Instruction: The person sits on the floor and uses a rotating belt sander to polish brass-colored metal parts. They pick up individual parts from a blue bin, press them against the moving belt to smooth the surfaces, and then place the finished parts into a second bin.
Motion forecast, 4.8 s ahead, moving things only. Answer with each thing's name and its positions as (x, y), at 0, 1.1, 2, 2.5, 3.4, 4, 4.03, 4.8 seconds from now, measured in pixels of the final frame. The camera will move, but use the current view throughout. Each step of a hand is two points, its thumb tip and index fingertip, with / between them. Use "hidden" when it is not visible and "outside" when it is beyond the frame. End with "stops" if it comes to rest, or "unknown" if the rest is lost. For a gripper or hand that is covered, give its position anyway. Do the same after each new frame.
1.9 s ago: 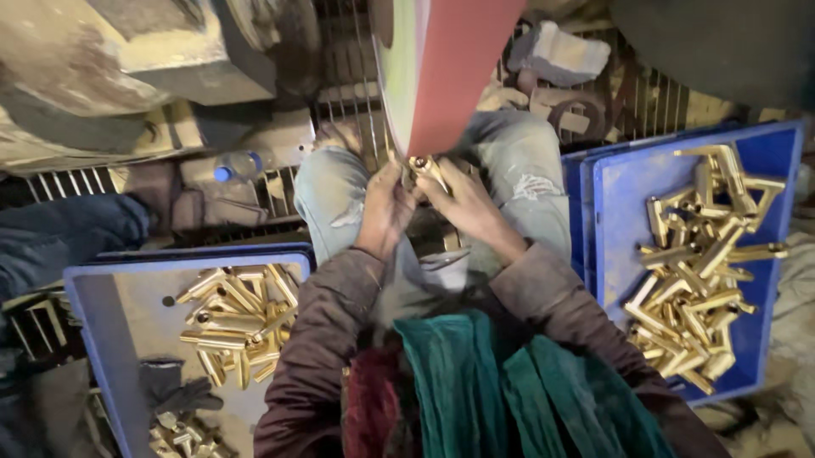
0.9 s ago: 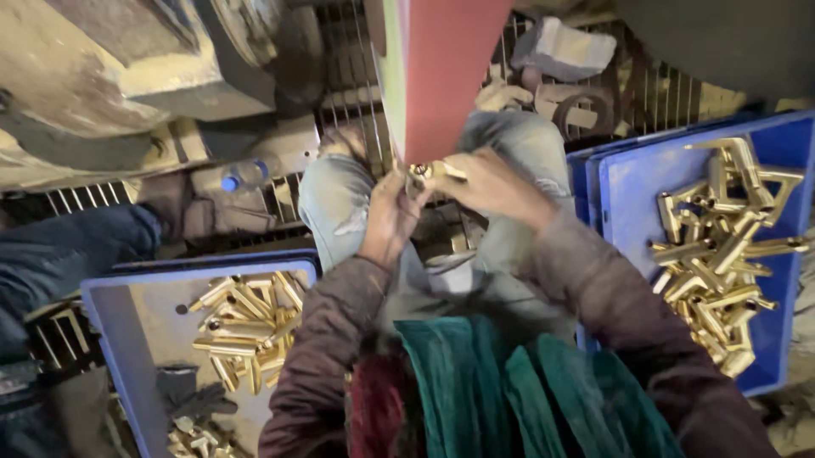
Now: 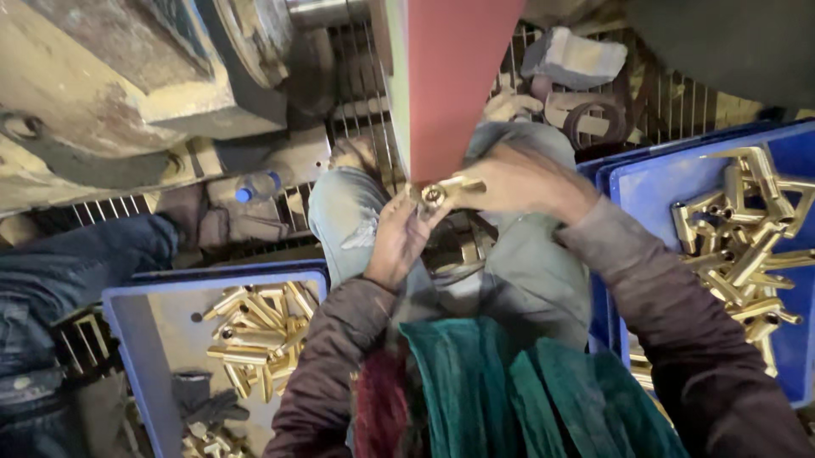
brass L-shaped faucet body: (448, 192) (440, 280) (447, 266) (450, 273) (425, 233) (433, 198) (432, 197) (405, 263)
left hand: (411, 194)/(426, 182) (411, 277)/(415, 243) (422, 279)/(420, 243) (424, 283)/(425, 246) (401, 237)/(414, 212) (405, 179)/(422, 178) (405, 178)/(421, 177) (384, 275)/(374, 243)
right hand: (452, 195)/(454, 182) (483, 307)/(480, 288) (466, 290)/(469, 274) (469, 292)/(466, 273) (440, 270)/(439, 256) (425, 201)/(420, 202) (425, 203)/(420, 202) (420, 299)/(415, 266)

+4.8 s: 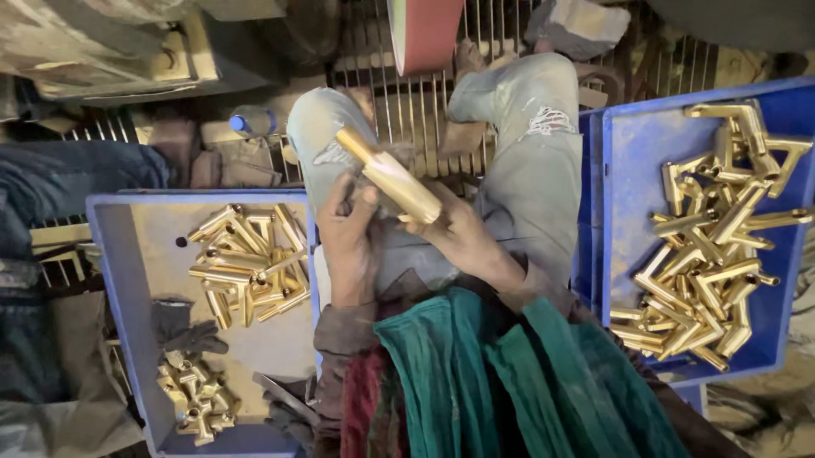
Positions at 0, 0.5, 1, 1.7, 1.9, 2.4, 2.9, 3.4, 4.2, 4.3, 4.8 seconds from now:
brass L-shaped faucet body: (397, 183) (438, 193) (418, 203) (413, 209) (414, 223) (417, 226) (424, 214) (249, 190) (204, 262) (189, 277) (189, 277)
left hand: (373, 190)/(365, 160) (349, 173)/(354, 150) (352, 197)/(355, 191) (343, 205)/(352, 195) (342, 209)/(355, 197) (343, 205)/(359, 193) (359, 206)/(374, 196) (230, 242)/(234, 230) (236, 289)/(228, 283) (256, 258)/(249, 248) (407, 148)/(393, 125)
right hand: (410, 222)/(408, 189) (476, 210)/(434, 218) (462, 207)/(414, 221) (440, 234)/(417, 220) (433, 255)/(421, 226) (440, 250)/(437, 212) (444, 227)/(443, 181) (455, 202)/(448, 176) (451, 205)/(441, 187) (451, 204)/(442, 184) (649, 152)/(652, 143)

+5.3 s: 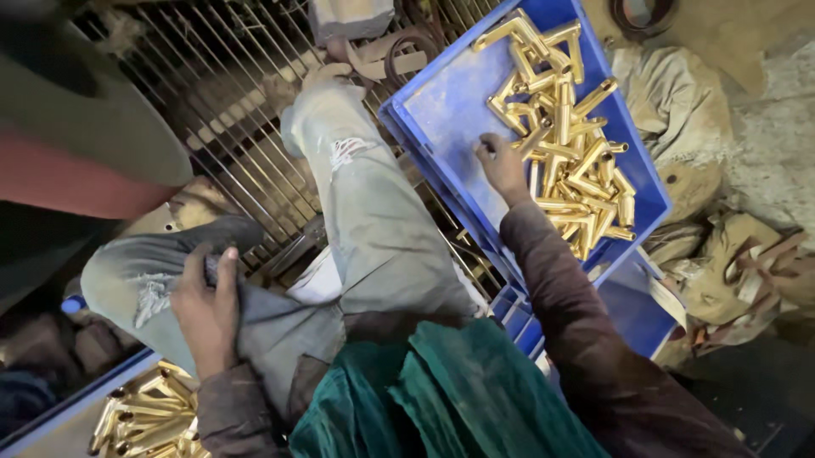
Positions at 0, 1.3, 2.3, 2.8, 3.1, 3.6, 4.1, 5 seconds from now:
brass L-shaped faucet body: (531, 140) (431, 120) (271, 250) (279, 243) (280, 242) (280, 235) (225, 191) (222, 183)
left hand: (231, 252)/(210, 246) (237, 244)/(232, 222) (190, 270)/(218, 294) (205, 277)/(223, 277) (208, 275)/(217, 274) (223, 279)/(214, 269) (172, 238)/(160, 225) (171, 214)/(169, 207)
right hand: (476, 146)/(482, 136) (442, 95)/(423, 116) (310, 252)/(282, 229) (299, 246)/(288, 228) (297, 245)/(285, 226) (298, 240)/(279, 216) (250, 192)/(239, 170) (241, 174)/(240, 165)

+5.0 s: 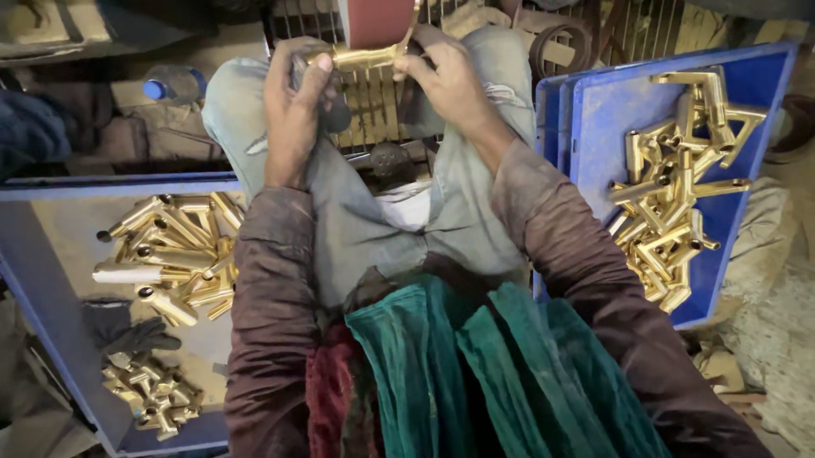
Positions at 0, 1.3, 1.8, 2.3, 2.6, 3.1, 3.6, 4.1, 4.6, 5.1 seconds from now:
brass L-shaped faucet body: (372, 56) (391, 119) (380, 78) (365, 64) (368, 68) (360, 87) (394, 130) (364, 84) (353, 71) (364, 116)
left hand: (326, 60)/(324, 51) (331, 131)/(325, 110) (329, 96)/(319, 72) (323, 58)/(324, 56) (316, 47)/(318, 62) (313, 70)/(319, 79) (330, 131)/(328, 117) (308, 62)/(315, 73) (300, 53)/(308, 64) (303, 97)/(309, 100)
right hand: (402, 58)/(403, 48) (420, 144)/(422, 100) (409, 91)/(405, 55) (399, 59)/(390, 50) (405, 65)/(402, 67) (402, 78)/(395, 92) (426, 149)/(420, 118) (402, 47)/(389, 76) (390, 36)/(379, 68) (406, 102)/(389, 114)

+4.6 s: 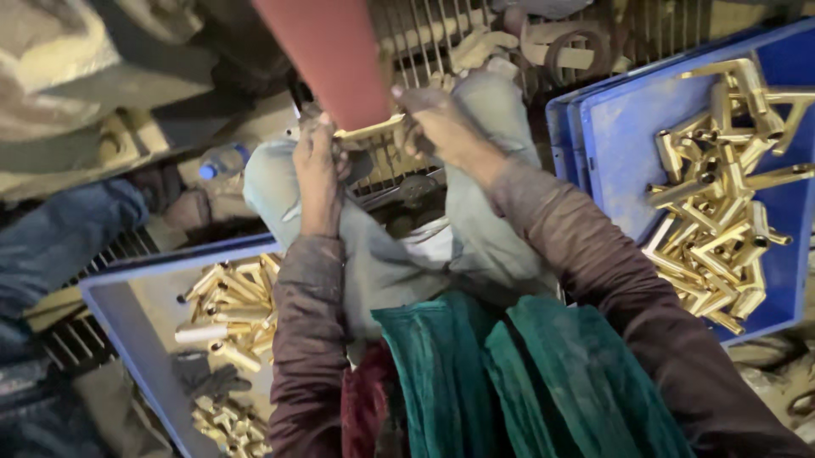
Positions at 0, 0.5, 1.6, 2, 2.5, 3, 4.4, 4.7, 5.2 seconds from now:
brass L-shaped faucet body: (371, 127) (383, 172) (385, 128) (384, 120) (385, 124) (383, 129) (381, 152) (381, 154) (392, 174)
left hand: (322, 121)/(330, 128) (326, 166)/(332, 165) (319, 117)/(339, 143) (317, 107)/(340, 125) (323, 108)/(349, 136) (320, 125)/(344, 138) (316, 124)/(336, 147) (318, 126)/(335, 150) (327, 155)/(346, 139)
right hand: (399, 92)/(394, 120) (419, 154)/(406, 165) (425, 136)/(407, 107) (411, 122)/(408, 99) (415, 101)/(413, 112) (421, 138)/(404, 111) (410, 176)/(408, 130) (408, 175)/(406, 142) (406, 210)/(398, 196)

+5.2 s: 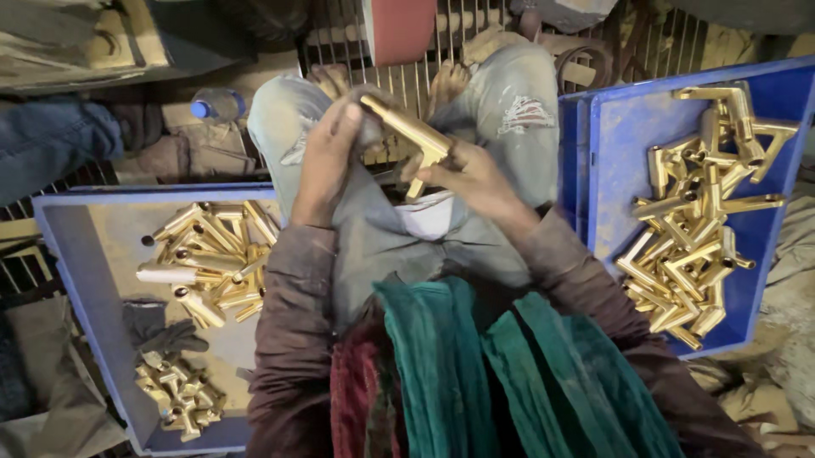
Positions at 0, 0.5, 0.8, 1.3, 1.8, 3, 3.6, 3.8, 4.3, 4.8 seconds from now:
brass L-shaped faucet body: (413, 132) (409, 126) (396, 125) (389, 106) (378, 93) (391, 108) (407, 125) (410, 127) (401, 110) (406, 113)
left hand: (351, 98)/(372, 88) (369, 101)/(387, 98) (367, 92)/(390, 104) (361, 89)/(391, 83) (358, 93)/(383, 77) (379, 84)/(402, 90) (371, 111)/(391, 116) (376, 109)/(399, 113) (382, 76)/(403, 90) (383, 85)/(403, 99)
right hand: (421, 171)/(414, 157) (413, 153)/(393, 139) (405, 138)/(384, 131) (389, 107)/(372, 105) (374, 79)/(360, 80) (385, 110)/(371, 105) (407, 160)/(392, 153) (405, 163)/(391, 151) (386, 115)/(375, 112) (401, 122)/(384, 113)

